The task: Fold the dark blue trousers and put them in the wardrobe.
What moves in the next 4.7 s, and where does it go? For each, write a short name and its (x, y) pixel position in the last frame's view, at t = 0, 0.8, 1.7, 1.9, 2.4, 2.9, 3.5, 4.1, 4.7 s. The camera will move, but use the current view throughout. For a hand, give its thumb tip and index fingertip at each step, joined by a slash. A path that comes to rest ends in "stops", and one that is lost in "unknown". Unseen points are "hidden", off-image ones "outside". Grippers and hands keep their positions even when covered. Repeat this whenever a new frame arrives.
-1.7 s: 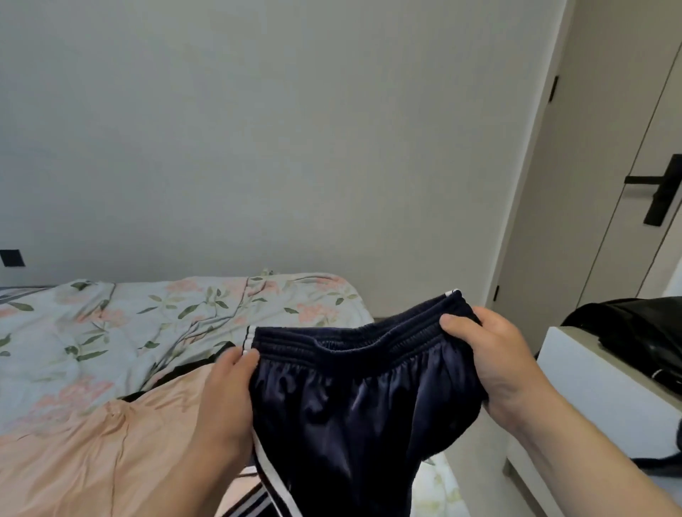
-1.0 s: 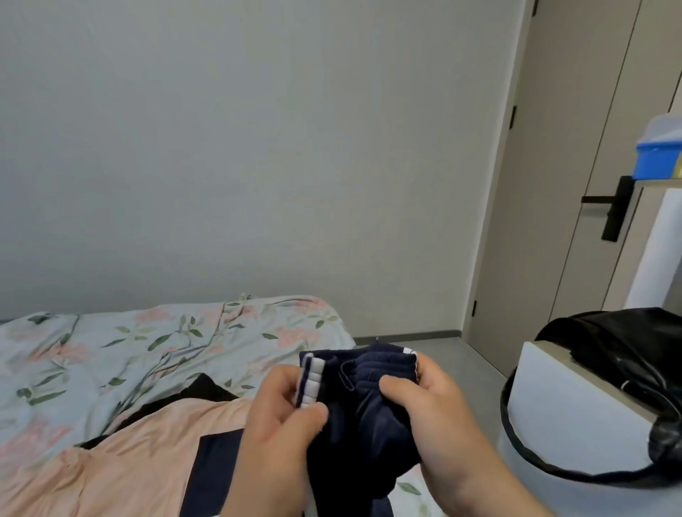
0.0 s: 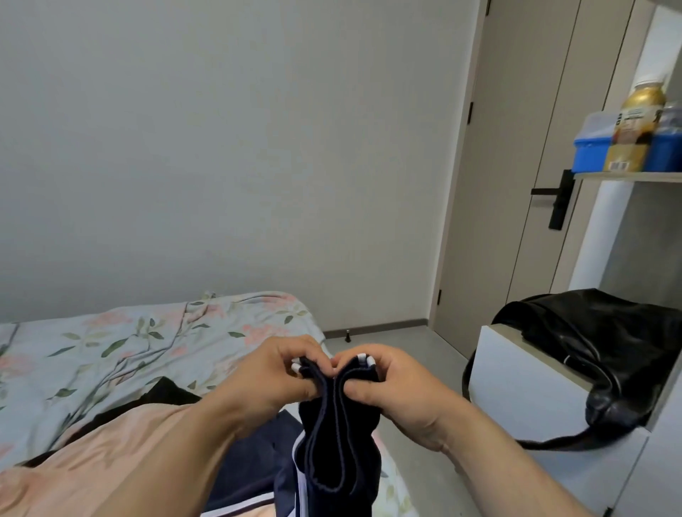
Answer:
dark blue trousers with white stripes: (336, 458) (333, 408) (326, 99) (341, 47) (355, 80) (92, 242) (280, 466) (266, 468) (266, 462)
left hand: (318, 395)/(332, 377) (310, 383)/(315, 382) outside outside (295, 30)/(325, 48) outside/(67, 123) (252, 433)/(263, 427) (240, 427)/(246, 421) (263, 400)/(261, 405)
right hand: (342, 395)/(332, 375) (351, 311)/(368, 311) outside outside outside (257, 87)/(241, 126) (328, 402)/(323, 399) (316, 388)/(319, 397) (305, 398)/(309, 408)

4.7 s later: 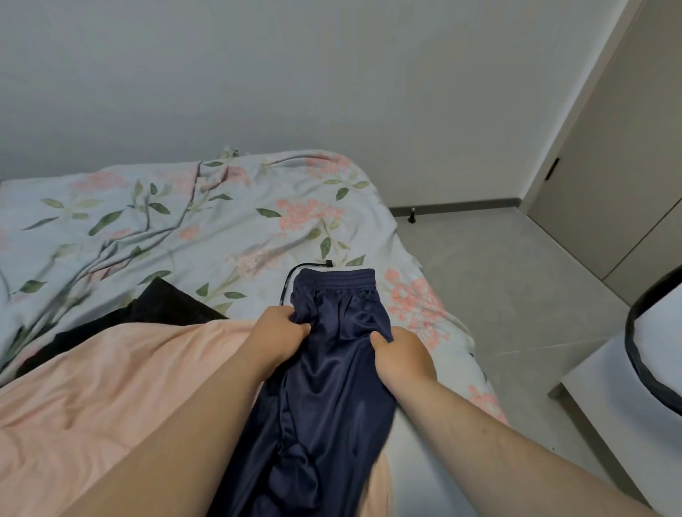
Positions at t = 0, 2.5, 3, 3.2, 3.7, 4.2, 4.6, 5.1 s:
dark blue trousers with white stripes: (314, 421) outside outside outside outside outside outside outside
left hand: (307, 328)/(304, 335) outside unknown
right hand: (374, 328)/(378, 338) outside outside outside outside outside outside outside

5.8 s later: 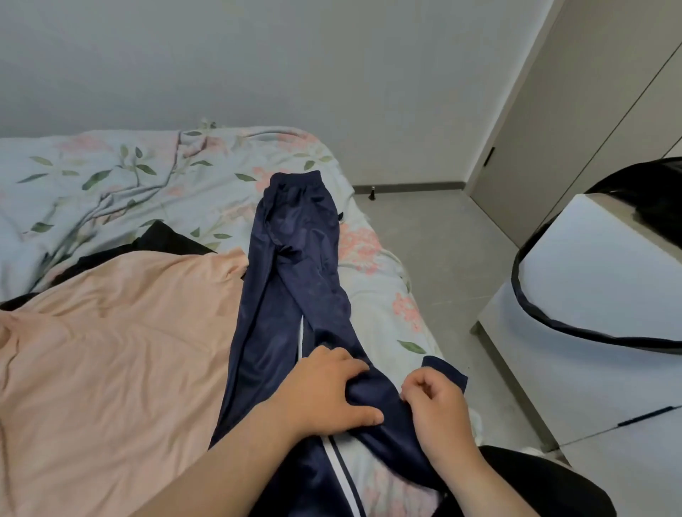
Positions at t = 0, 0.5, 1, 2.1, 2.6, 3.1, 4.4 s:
dark blue trousers with white stripes: (298, 330) (305, 301) (296, 311) (294, 314) (303, 338) (307, 399) (306, 433)
left hand: (381, 413)/(370, 366) (322, 317)/(315, 332) (339, 360)/(337, 337) (252, 322)/(247, 327) (264, 407)/(247, 415) (241, 491)/(220, 504) outside
right hand: (407, 390)/(402, 398) (366, 386)/(365, 367) (349, 322)/(341, 314) (357, 354)/(358, 357) (340, 393)/(349, 406) (374, 472)/(378, 474) outside

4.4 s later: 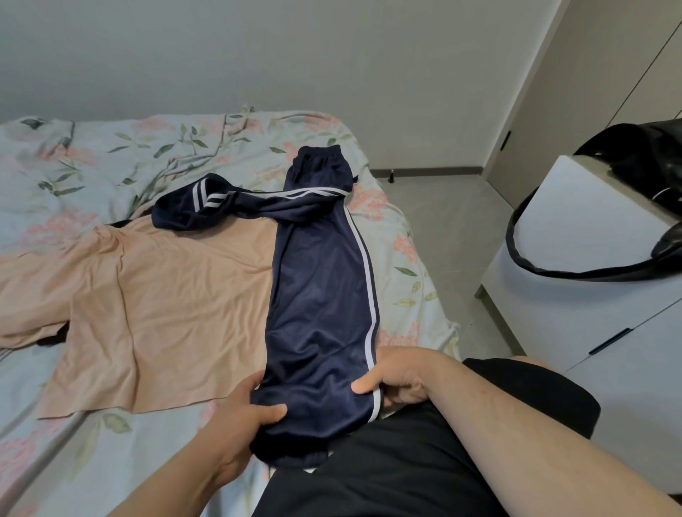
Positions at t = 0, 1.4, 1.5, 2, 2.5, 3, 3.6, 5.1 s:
dark blue trousers with white stripes: (318, 298) (314, 231) (315, 234) (307, 243) (319, 269) (317, 282) (323, 300) (320, 308)
left hand: (288, 414)/(286, 376) (219, 200)/(175, 193) (211, 199)/(200, 207) (278, 299)/(298, 295) (258, 301)/(243, 294) (283, 379)/(300, 369) (254, 447)/(281, 461) (240, 345)/(292, 355)
right hand: (350, 391)/(335, 377) (291, 295)/(304, 261) (291, 295)/(303, 262) (312, 260)/(312, 278) (345, 315)/(348, 292) (345, 317)/(348, 300) (387, 373)/(370, 370) (378, 368)/(359, 324)

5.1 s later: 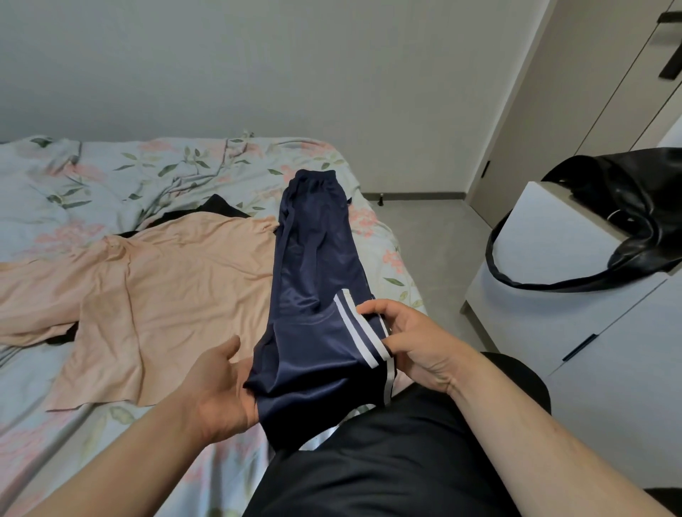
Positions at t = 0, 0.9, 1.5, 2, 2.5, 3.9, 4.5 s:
dark blue trousers with white stripes: (318, 304) (321, 316) (321, 314) (322, 313) (325, 326) (317, 306) (330, 396)
left hand: (245, 339)/(292, 349) (276, 406)/(285, 376) (313, 433)/(333, 431) (301, 430)/(322, 414) (275, 361)/(286, 368) (241, 359)/(244, 383) (271, 483)/(313, 414)
right hand: (369, 356)/(353, 316) (396, 371)/(396, 365) (368, 392)/(360, 388) (354, 374)/(352, 381) (396, 357)/(394, 356) (402, 349)/(398, 352) (448, 433)/(444, 431)

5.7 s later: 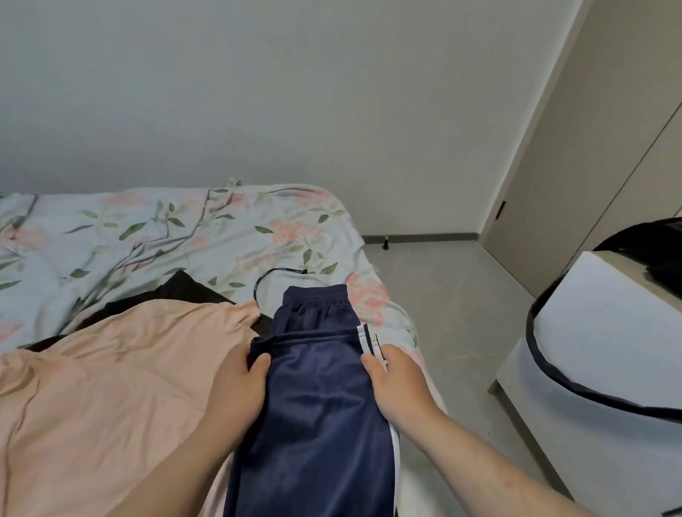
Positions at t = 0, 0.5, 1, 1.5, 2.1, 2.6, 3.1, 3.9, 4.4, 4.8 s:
dark blue trousers with white stripes: (314, 416) (312, 372) (314, 390) (315, 407) (317, 460) (322, 487) (327, 512) (341, 454) hidden (364, 367)
left hand: (263, 353)/(271, 355) (280, 291)/(272, 304) (282, 292)/(274, 308) (281, 391)/(273, 365) outside outside outside (227, 415)/(227, 411) unknown
right hand: (366, 351)/(376, 372) (348, 297)/(353, 308) (349, 305)/(358, 309) (353, 426)/(367, 390) outside outside outside (463, 436)/(466, 427) unknown

